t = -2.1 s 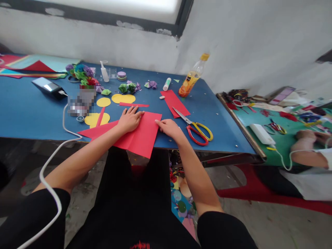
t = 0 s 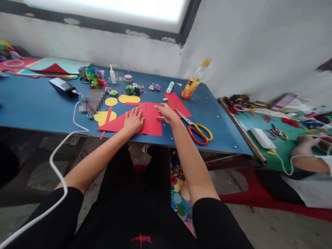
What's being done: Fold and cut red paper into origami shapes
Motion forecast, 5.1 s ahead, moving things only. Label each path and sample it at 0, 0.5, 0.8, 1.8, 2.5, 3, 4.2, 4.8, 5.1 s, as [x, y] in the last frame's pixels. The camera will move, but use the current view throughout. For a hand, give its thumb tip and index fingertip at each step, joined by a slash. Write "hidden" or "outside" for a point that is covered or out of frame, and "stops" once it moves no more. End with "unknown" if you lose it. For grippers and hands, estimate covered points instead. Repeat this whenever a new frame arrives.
large creased red paper sheet: [136, 122] [136, 120] [134, 120] hidden [127, 121] [131, 123] [140, 143] [141, 146] [139, 148]
rectangular red paper offcut: hidden hidden hidden [157, 122] [164, 122] [169, 121] stops
scissors with red and yellow handles: [193, 126] [193, 126] [193, 126] [193, 126] [193, 126] [193, 126] [172, 170] [170, 171] [169, 170]
right hand: [155, 106]/[159, 103] [155, 106]/[160, 103] [161, 119]/[163, 113] [160, 127]/[159, 122] [169, 124]/[169, 118] [192, 132]/[195, 128] [175, 186]/[159, 162] [171, 183]/[155, 163] [170, 184]/[155, 164]

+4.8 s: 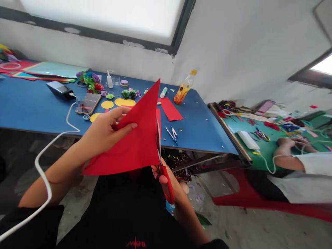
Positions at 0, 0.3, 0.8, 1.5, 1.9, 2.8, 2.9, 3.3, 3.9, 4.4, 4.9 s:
large creased red paper sheet: [134, 142] [132, 144] [131, 144] [129, 137] [132, 124] [127, 118] [123, 120] [125, 121] [138, 122] [148, 125] [149, 125]
scissors with red and yellow handles: [161, 166] [160, 166] [159, 166] [184, 140] [194, 126] stops
left hand: [135, 124]/[136, 115] [134, 124]/[136, 117] [133, 125]/[133, 117] [135, 118]/[134, 113] [134, 137]/[131, 123] [112, 121]/[113, 115] [109, 121]/[106, 113] [112, 124]/[97, 110] [137, 128]/[136, 121] [148, 127]/[149, 119] [149, 127]/[150, 120]
right hand: [162, 177]/[148, 161] [161, 178]/[148, 162] [161, 178]/[148, 166] [178, 140]/[175, 142] [191, 128]/[199, 131] [141, 135]/[135, 132] [144, 134]/[138, 132] [138, 132]/[132, 131] [145, 137]/[141, 135] [156, 119]/[157, 115] [157, 111]/[158, 110]

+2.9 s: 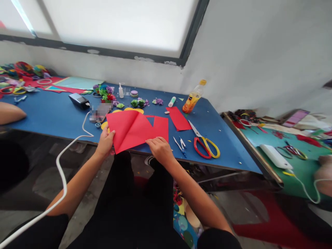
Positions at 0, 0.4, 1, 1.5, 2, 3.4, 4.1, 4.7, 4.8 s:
large creased red paper sheet: [130, 129] [131, 130] [144, 132] [155, 134] [155, 135] [154, 134] [154, 131] stops
left hand: [117, 130]/[115, 122] [119, 133]/[107, 120] [143, 138]/[143, 130] [155, 137]/[156, 129] [155, 137]/[156, 129] [141, 129]/[135, 119] [139, 126]/[135, 117] [136, 123]/[135, 117] [135, 123]/[135, 117]
right hand: [149, 144]/[143, 142] [144, 142]/[138, 140] [150, 147]/[147, 145] [163, 129]/[164, 125] [164, 121]/[165, 120] [166, 123]/[172, 113] [168, 121]/[168, 119] [168, 119]/[173, 110] [167, 119]/[171, 111]

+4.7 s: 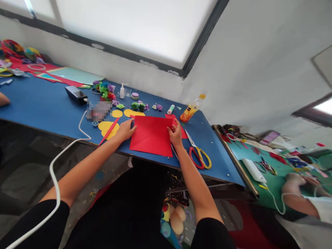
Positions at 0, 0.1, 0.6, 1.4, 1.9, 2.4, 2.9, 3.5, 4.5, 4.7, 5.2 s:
large creased red paper sheet: [152, 135] [151, 136] [152, 137] [150, 129] [153, 127] [153, 126] [157, 126] [147, 128] [141, 125] [140, 127] [141, 130]
left hand: [135, 126]/[135, 120] [134, 126]/[134, 120] [135, 127]/[136, 118] [133, 120]/[133, 120] [136, 123]/[136, 122] [135, 124]/[137, 121] [138, 122]/[138, 116] [136, 125]/[138, 117] [137, 136]/[139, 129] [133, 132]/[138, 125] [138, 140]/[140, 130]
right hand: [167, 126]/[173, 118] [166, 126]/[171, 119] [166, 127]/[168, 123] [168, 127]/[167, 126] [170, 126]/[170, 126] [170, 126]/[171, 126] unknown

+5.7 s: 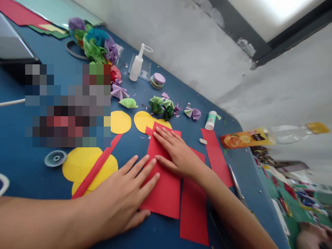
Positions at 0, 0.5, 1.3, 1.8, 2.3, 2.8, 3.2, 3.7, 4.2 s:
large creased red paper sheet: [163, 173] [163, 173] [160, 169] [160, 160] [163, 160] [161, 158] [159, 159] [159, 165] [160, 181]
left hand: [153, 211]/[159, 177] [151, 207]/[156, 177] [143, 189]/[147, 176] [154, 188]/[149, 177] [165, 196]/[161, 186] [172, 207]/[174, 192] [172, 213]/[171, 201] [182, 235]/[173, 221] [153, 133]/[151, 124]
right hand: [155, 155]/[151, 133] [155, 151]/[149, 131] [152, 158]/[147, 130] [162, 167]/[153, 152] [182, 183]/[176, 176] [182, 157]/[175, 150] [179, 134]/[175, 134] [171, 133]/[174, 131] [157, 141]/[159, 126]

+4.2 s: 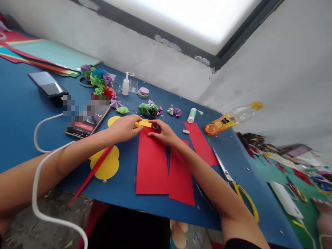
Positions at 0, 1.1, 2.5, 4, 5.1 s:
large creased red paper sheet: [153, 161] [149, 171] [151, 174] [151, 177] [152, 178]
left hand: [141, 126]/[141, 121] [155, 137]/[151, 127] [156, 160]/[155, 146] [156, 155]/[156, 138] [156, 157]/[158, 144]
right hand: [147, 134]/[147, 123] [154, 125]/[156, 127] [172, 157]/[165, 151] [161, 169]/[156, 161] [161, 169]/[155, 164]

